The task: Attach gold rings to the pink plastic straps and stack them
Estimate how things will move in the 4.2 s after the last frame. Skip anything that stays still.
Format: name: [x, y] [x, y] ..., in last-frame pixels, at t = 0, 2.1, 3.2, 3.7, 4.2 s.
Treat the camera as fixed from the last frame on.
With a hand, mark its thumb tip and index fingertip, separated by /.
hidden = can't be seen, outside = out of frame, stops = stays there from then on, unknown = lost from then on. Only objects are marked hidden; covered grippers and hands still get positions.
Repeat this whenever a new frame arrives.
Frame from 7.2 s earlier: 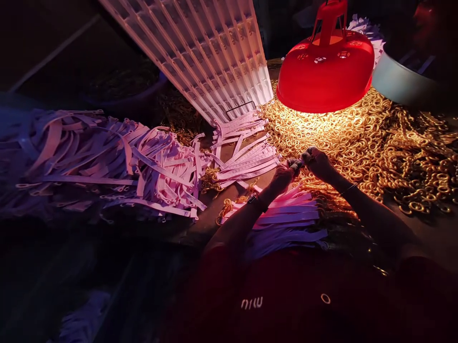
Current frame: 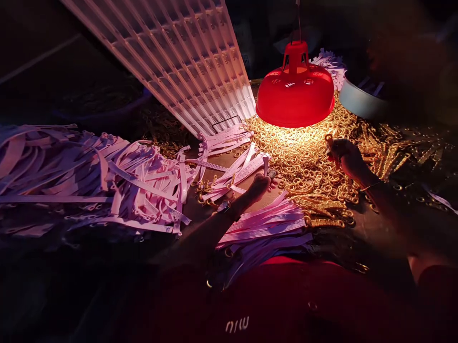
pink plastic strap: [266, 170] [277, 178] [272, 182] [273, 171] [266, 179]
gold ring with chain: [330, 141] [283, 169] [277, 174] hidden hidden
right hand: [328, 146]/[331, 147] [288, 177]/[283, 168] [279, 171]/[287, 178] [282, 175]/[286, 178] [280, 182]/[279, 184]

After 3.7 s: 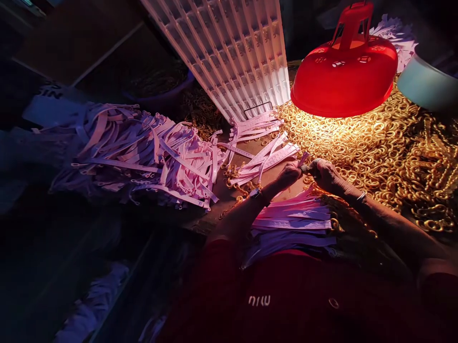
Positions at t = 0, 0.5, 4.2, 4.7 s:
pink plastic strap: [301, 164] [292, 172] [307, 174] [313, 177]
right hand: [309, 170]/[313, 173] [306, 177]/[305, 179] [312, 159]/[320, 167] [315, 184]/[314, 172]

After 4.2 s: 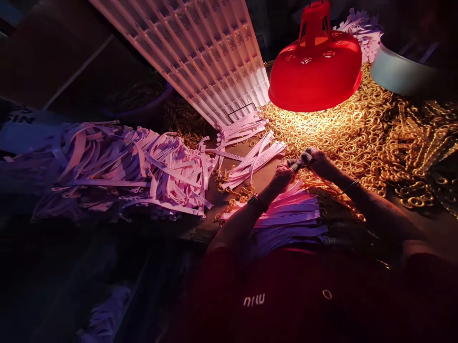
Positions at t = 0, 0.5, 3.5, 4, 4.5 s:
pink plastic strap: hidden hidden [305, 155] [282, 159] [271, 158]
right hand: [296, 154]/[306, 161] [301, 177]/[299, 166] [347, 159]/[341, 152] [306, 144]/[301, 138] [303, 131]/[302, 133]

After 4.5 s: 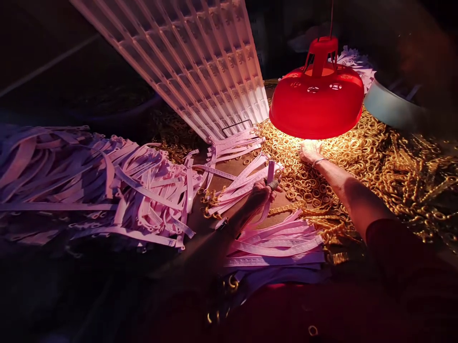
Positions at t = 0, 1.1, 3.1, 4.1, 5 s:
pink plastic strap: [270, 183] [281, 193] [286, 181] [297, 195] [300, 198]
gold ring with chain: hidden hidden [312, 171] [315, 185] [308, 186]
left hand: [275, 189]/[278, 188] [288, 199]/[288, 194] [303, 184]/[296, 185] [311, 183]/[308, 188] [314, 184]/[305, 193]
right hand: [301, 153]/[300, 153] [302, 156]/[296, 155] [321, 161]/[323, 168] [319, 179]/[318, 180] [307, 176]/[314, 184]

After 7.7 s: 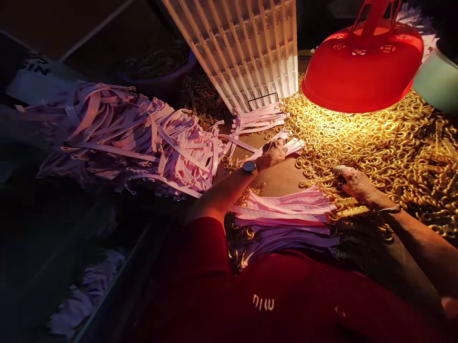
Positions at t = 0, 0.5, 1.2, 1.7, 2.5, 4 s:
pink plastic strap: hidden hidden [302, 168] [294, 161] [299, 157] hidden
gold ring with chain: hidden hidden hidden hidden [315, 150] [333, 155]
right hand: [341, 182]/[333, 172] [339, 179]/[336, 179] [314, 164]/[317, 167] [317, 143]/[311, 141] [317, 152]/[312, 148] [341, 128]/[342, 132]

